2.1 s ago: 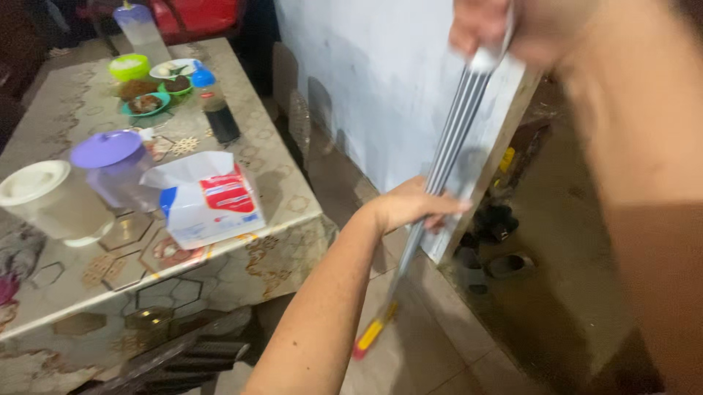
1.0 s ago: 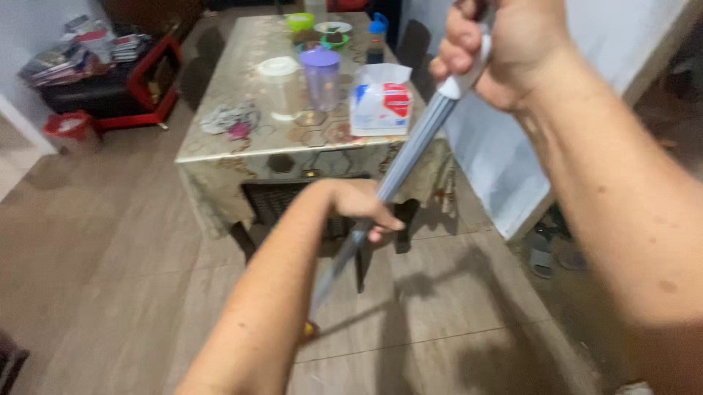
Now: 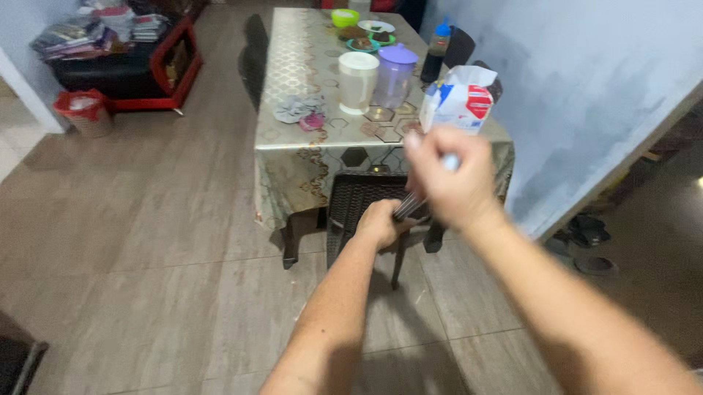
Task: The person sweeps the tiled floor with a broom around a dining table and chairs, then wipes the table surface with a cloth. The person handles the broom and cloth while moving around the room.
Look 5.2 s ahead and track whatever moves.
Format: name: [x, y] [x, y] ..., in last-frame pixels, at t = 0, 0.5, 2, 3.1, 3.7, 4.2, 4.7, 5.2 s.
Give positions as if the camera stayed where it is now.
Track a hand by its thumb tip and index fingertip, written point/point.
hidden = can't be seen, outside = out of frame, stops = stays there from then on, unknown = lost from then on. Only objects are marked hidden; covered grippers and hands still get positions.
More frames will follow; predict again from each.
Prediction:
broom with striped handle and yellow-pink head: [404, 211] [417, 215] [143, 118] [151, 9] [150, 36] [137, 33] [155, 41] [124, 13]
left hand: [414, 228]/[404, 221] [433, 228]/[420, 233] [200, 130]/[194, 144] [196, 33]/[191, 49] [192, 68]/[191, 77] [168, 54]/[184, 59] [182, 67]/[190, 70] [155, 42]/[156, 52]
right hand: [408, 138]/[421, 172] [427, 94]/[442, 124] outside outside outside outside/[109, 9] [122, 1]/[125, 10] outside

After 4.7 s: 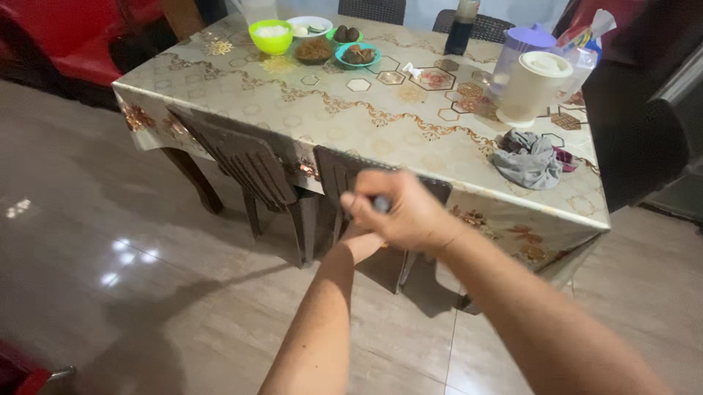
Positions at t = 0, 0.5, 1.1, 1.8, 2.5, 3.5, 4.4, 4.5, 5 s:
broom with striped handle and yellow-pink head: [375, 219] [360, 220] [156, 176] [96, 185] outside outside outside outside outside
left hand: [399, 219]/[392, 214] [398, 218]/[382, 234] [228, 196]/[218, 198] [166, 190]/[172, 201] [52, 145]/[53, 151] [16, 118]/[22, 126] [22, 84]/[28, 79] [27, 84]/[33, 83] outside/[2, 42]
right hand: [345, 201]/[367, 211] [352, 50]/[367, 84] outside/[98, 36] outside/[7, 134] outside outside outside outside outside

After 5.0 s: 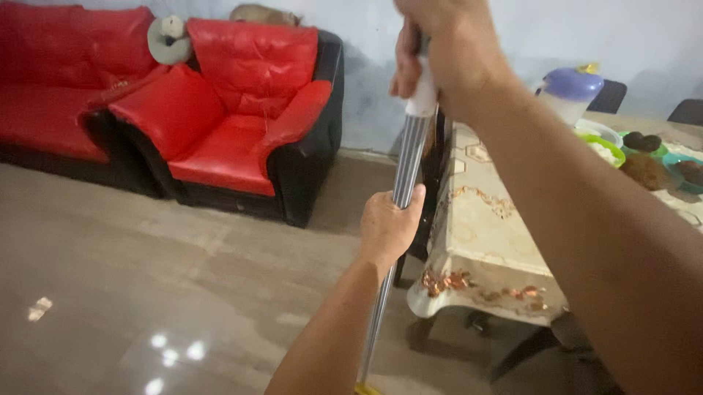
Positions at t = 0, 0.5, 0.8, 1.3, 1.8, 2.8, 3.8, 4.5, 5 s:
broom with striped handle and yellow-pink head: [400, 206] [379, 174] [390, 138] [357, 57] [350, 73] [329, 72] [343, 75] [351, 59] [314, 86]
left hand: [419, 193]/[408, 227] [398, 175]/[396, 176] [403, 144]/[398, 163] [389, 56]/[376, 69] [380, 71]/[370, 79] [343, 97]/[338, 100] [357, 113]/[354, 107] [351, 72]/[354, 79] [322, 124]/[324, 122]
right hand: outside/[400, 42] [363, 146]/[376, 152] [378, 62]/[387, 83] outside outside/[349, 11] [336, 18]/[334, 30] [351, 13]/[344, 24] outside/[375, 3] outside/[326, 10]

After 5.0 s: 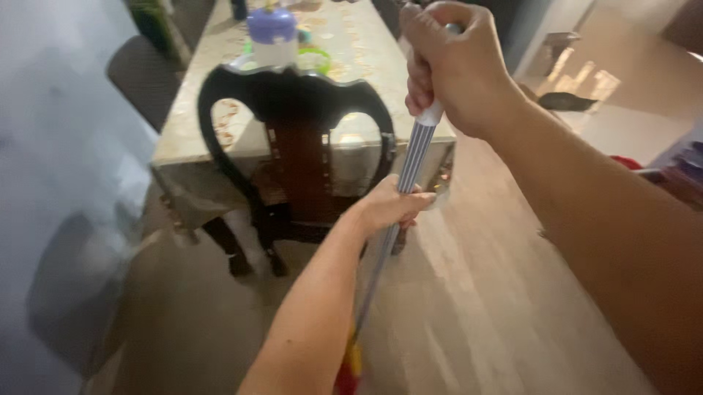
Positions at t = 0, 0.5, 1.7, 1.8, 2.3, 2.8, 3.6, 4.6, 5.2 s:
broom with striped handle and yellow-pink head: [402, 197] [556, 160] [567, 91] [580, 88] [560, 82] [516, 100] [522, 63] [537, 31] [526, 2]
left hand: [434, 198]/[412, 208] [569, 142]/[548, 164] [575, 107]/[550, 116] [598, 94]/[567, 111] [562, 96]/[545, 111] [527, 109]/[512, 122] [515, 75]/[503, 88] [529, 43]/[515, 59] [531, 6]/[517, 19]
right hand: [412, 20]/[427, 64] [576, 39]/[591, 67] outside/[615, 20] outside outside [522, 67]/[533, 80] outside/[546, 5] outside outside

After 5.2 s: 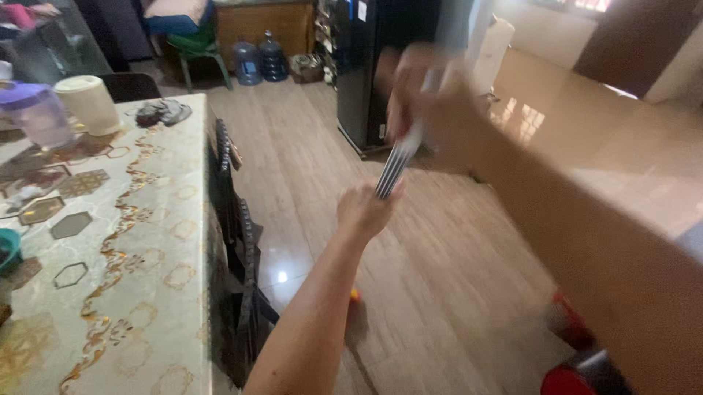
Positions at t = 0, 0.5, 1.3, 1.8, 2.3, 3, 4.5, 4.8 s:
broom with striped handle and yellow-pink head: [382, 195] [392, 227] [395, 187] [418, 186] [531, 128] [475, 100] [324, 81] [324, 74]
left hand: [403, 180]/[385, 194] [409, 210]/[396, 230] [411, 164]/[397, 186] [417, 180]/[405, 188] [553, 114]/[547, 127] [481, 109]/[473, 120] [322, 94]/[314, 105] [322, 86]/[312, 94]
right hand: [377, 107]/[383, 121] [375, 86]/[387, 114] [400, 12]/[407, 45] [425, 150]/[442, 158] unknown

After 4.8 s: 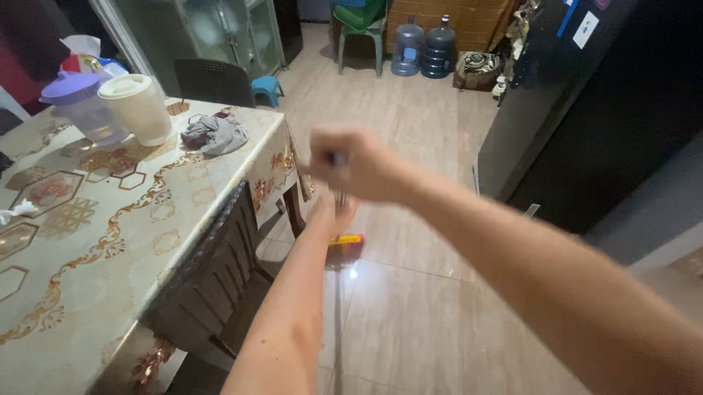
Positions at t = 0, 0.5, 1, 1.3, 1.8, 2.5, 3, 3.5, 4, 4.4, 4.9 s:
broom with striped handle and yellow-pink head: [342, 201] [367, 127] [341, 112] [323, 65] [306, 84] [397, 41] [380, 60] [427, 17] [344, 23] [310, 22] outside
left hand: [360, 194]/[349, 191] [382, 129]/[369, 152] [354, 119]/[348, 132] [338, 78]/[331, 89] [327, 84]/[322, 93] [408, 50]/[408, 63] [389, 73]/[385, 73] [442, 27]/[436, 37] [352, 43]/[347, 52] [320, 39]/[316, 46] outside/[384, 13]
right hand: [295, 161]/[324, 165] outside/[351, 13] [320, 64]/[336, 73] [299, 9]/[318, 20] [288, 59]/[302, 59] outside [386, 23]/[393, 33] outside outside outside outside

